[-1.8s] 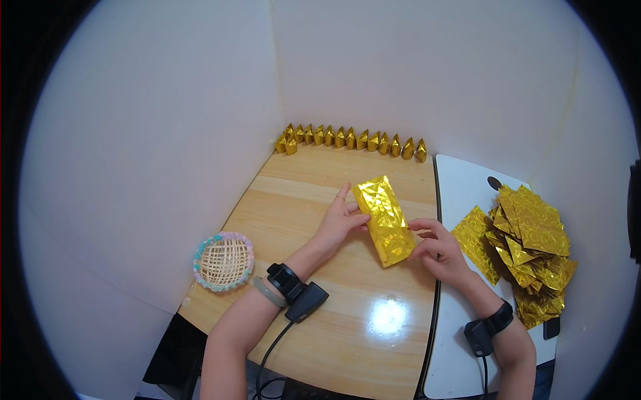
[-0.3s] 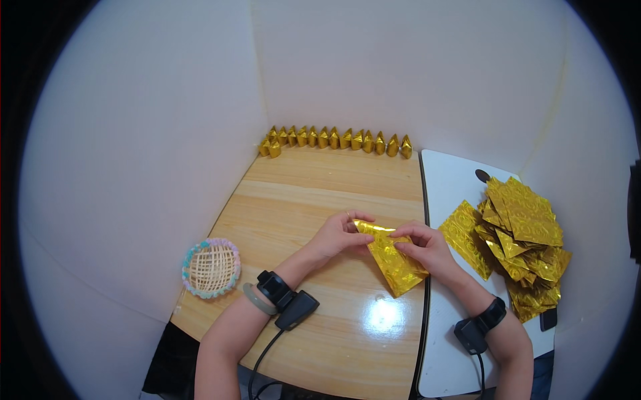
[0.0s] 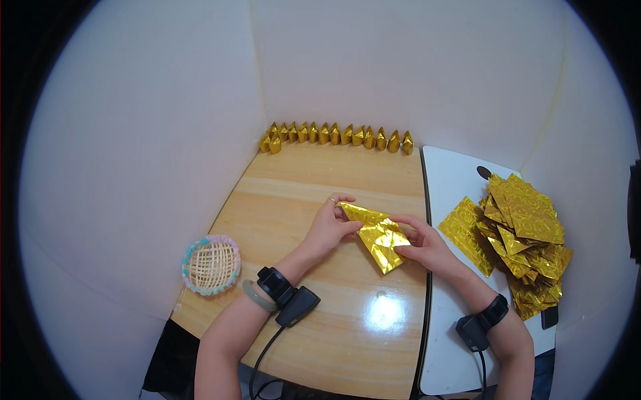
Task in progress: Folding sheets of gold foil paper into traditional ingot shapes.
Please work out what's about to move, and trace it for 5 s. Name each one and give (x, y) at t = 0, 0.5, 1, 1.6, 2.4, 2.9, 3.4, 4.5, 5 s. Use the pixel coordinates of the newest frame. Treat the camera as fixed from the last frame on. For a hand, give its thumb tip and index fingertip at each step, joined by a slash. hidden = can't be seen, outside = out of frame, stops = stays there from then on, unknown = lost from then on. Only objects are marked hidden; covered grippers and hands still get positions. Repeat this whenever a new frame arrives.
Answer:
gold foil paper sheet: (379, 235) (382, 246) (377, 244) (382, 248) (385, 247) (384, 234) (382, 250) (374, 250) (377, 251)
left hand: (361, 221)/(357, 204) (360, 247)/(373, 219) (352, 237)/(362, 211) (363, 252)/(372, 241) (365, 259)/(378, 239) (360, 242)/(360, 233) (358, 256)/(368, 248) (355, 266)/(374, 250) (362, 271)/(378, 259)
right hand: (397, 249)/(389, 223) (410, 254)/(395, 248) (405, 273)/(388, 247) (416, 255)/(403, 247) (400, 247)/(403, 229) (404, 237)/(409, 230) (422, 243)/(412, 242) (377, 293)/(389, 235) (380, 296)/(392, 237)

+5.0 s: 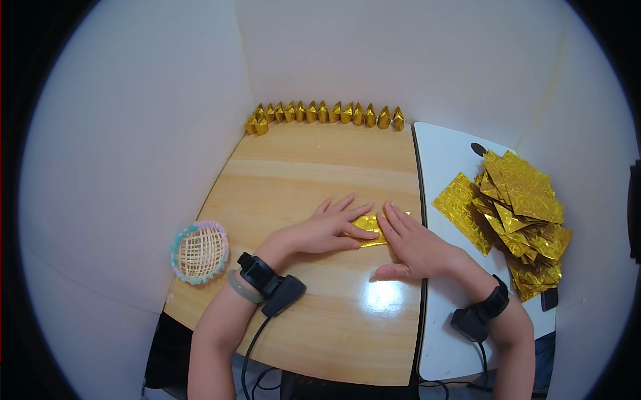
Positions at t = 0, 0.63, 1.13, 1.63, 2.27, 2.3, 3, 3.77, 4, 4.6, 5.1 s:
gold foil paper sheet: (371, 229) (374, 228) (370, 229) (370, 233) (386, 237) (387, 238) (387, 241) (376, 237) (372, 237) (374, 236) (365, 236)
left hand: (356, 250)/(372, 237) (360, 241)/(364, 229) (360, 226)/(363, 221) (357, 230)/(360, 225) (364, 235)/(380, 229) (365, 237)/(382, 231) (366, 249)/(391, 254) (368, 229)/(374, 229) (370, 225)/(369, 221) (370, 225)/(367, 224) (359, 225)/(357, 225)
right hand: (375, 276)/(385, 214) (378, 252)/(385, 216) (388, 231)/(389, 222) (386, 230)/(392, 220) (396, 219)/(406, 217) (397, 219)/(407, 218) (404, 245)/(412, 232) (391, 232)/(387, 226) (384, 240)/(384, 229) (382, 248)/(386, 231) (383, 246)/(385, 233)

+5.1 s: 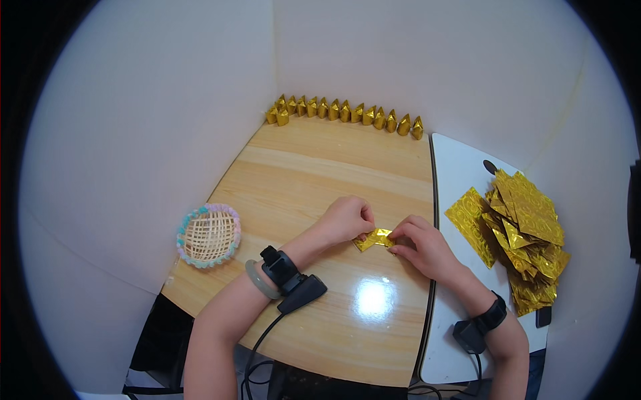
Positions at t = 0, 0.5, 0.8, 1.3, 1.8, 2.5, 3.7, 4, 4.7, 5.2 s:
gold foil paper sheet: (377, 238) (378, 239) (379, 235) (370, 231) (370, 236) (375, 242) (388, 219) (386, 236) (385, 236) (384, 231)
left hand: (371, 228)/(369, 227) (376, 240)/(375, 226) (369, 242)/(375, 223) (364, 224)/(370, 218) (366, 235)/(370, 227) (373, 235)/(375, 226) (372, 211)/(378, 206) (368, 230)/(376, 226) (375, 237)/(379, 230) (380, 241)/(381, 224)
right hand: (394, 250)/(397, 238) (395, 252)/(389, 232) (394, 247)/(396, 226) (393, 248)/(393, 235) (393, 249)/(388, 236) (391, 241)/(398, 228) (405, 231)/(400, 215) (405, 240)/(396, 233) (399, 233)/(395, 221) (398, 237)/(395, 218)

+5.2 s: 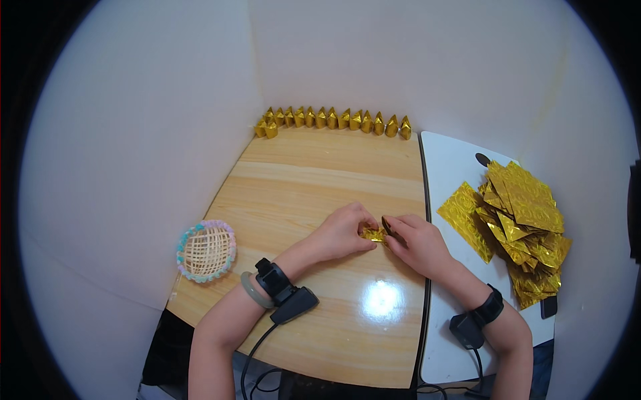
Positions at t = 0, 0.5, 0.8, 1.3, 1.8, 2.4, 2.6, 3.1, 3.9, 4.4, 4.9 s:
gold foil paper sheet: (376, 234) (377, 233) (376, 233) (377, 237) (380, 238) (383, 226) (384, 233) (382, 232) (377, 210) (387, 231) (378, 229)
left hand: (373, 244)/(373, 228) (368, 235)/(371, 223) (369, 234)/(370, 224) (371, 237)/(376, 223) (375, 234)/(380, 225) (380, 228)/(388, 215) (386, 232)/(393, 220) (385, 233)/(381, 227) (377, 216)/(378, 212) (388, 229)/(385, 234) (366, 199)/(372, 221)
right hand: (389, 239)/(386, 221) (392, 238)/(391, 231) (387, 242)/(389, 235) (379, 243)/(389, 220) (377, 247)/(386, 226) (390, 226)/(389, 233) (390, 223)/(390, 236) (390, 222)/(392, 238) (390, 223)/(386, 228) (395, 219)/(388, 227) (389, 225)/(384, 223)

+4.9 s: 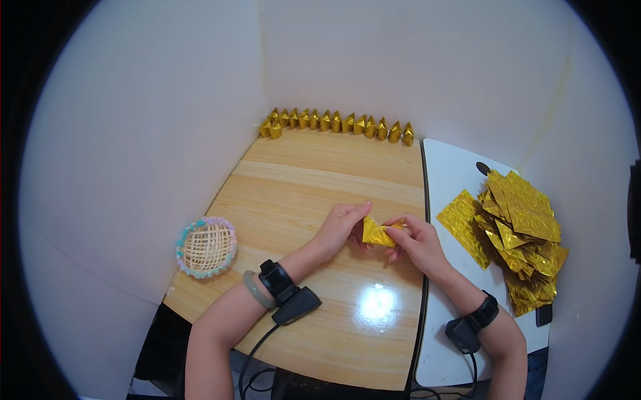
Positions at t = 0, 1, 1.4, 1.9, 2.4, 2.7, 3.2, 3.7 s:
gold foil paper sheet: (379, 233) (392, 210) (395, 212) (395, 216) (387, 217) (388, 219) (388, 226) (390, 225)
left hand: (368, 203)/(373, 224) (381, 220)/(382, 212) (380, 220)/(379, 213) (381, 221)/(380, 217) (376, 213)/(381, 213) (377, 215)/(381, 218) (377, 220)/(385, 221) (377, 220)/(386, 220)
right hand: (390, 229)/(385, 227) (397, 223)/(400, 215) (395, 226)/(402, 217) (393, 228)/(399, 222) (403, 215)/(394, 217) (397, 221)/(382, 219) (404, 225)/(388, 228) (402, 221)/(392, 225)

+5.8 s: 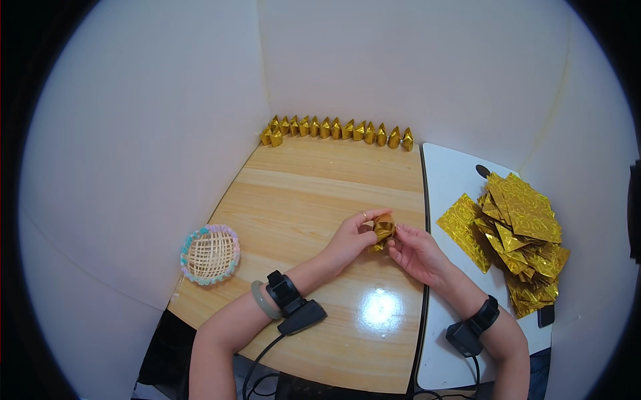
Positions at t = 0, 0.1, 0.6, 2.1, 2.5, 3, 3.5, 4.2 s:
gold foil paper sheet: (383, 231) (384, 227) (373, 236) (375, 239) (373, 244) (373, 243) (374, 242) (376, 239)
left hand: (380, 238)/(388, 213) (373, 230)/(378, 210) (360, 209)/(361, 215) (365, 249)/(368, 230) (365, 251)/(369, 237) stops
right hand: (400, 227)/(388, 227) (400, 225)/(388, 225) (380, 254)/(387, 214) (377, 252)/(382, 231) (381, 257)/(384, 238) (382, 258)/(385, 242) (381, 259)/(384, 241) (378, 260)/(389, 236)

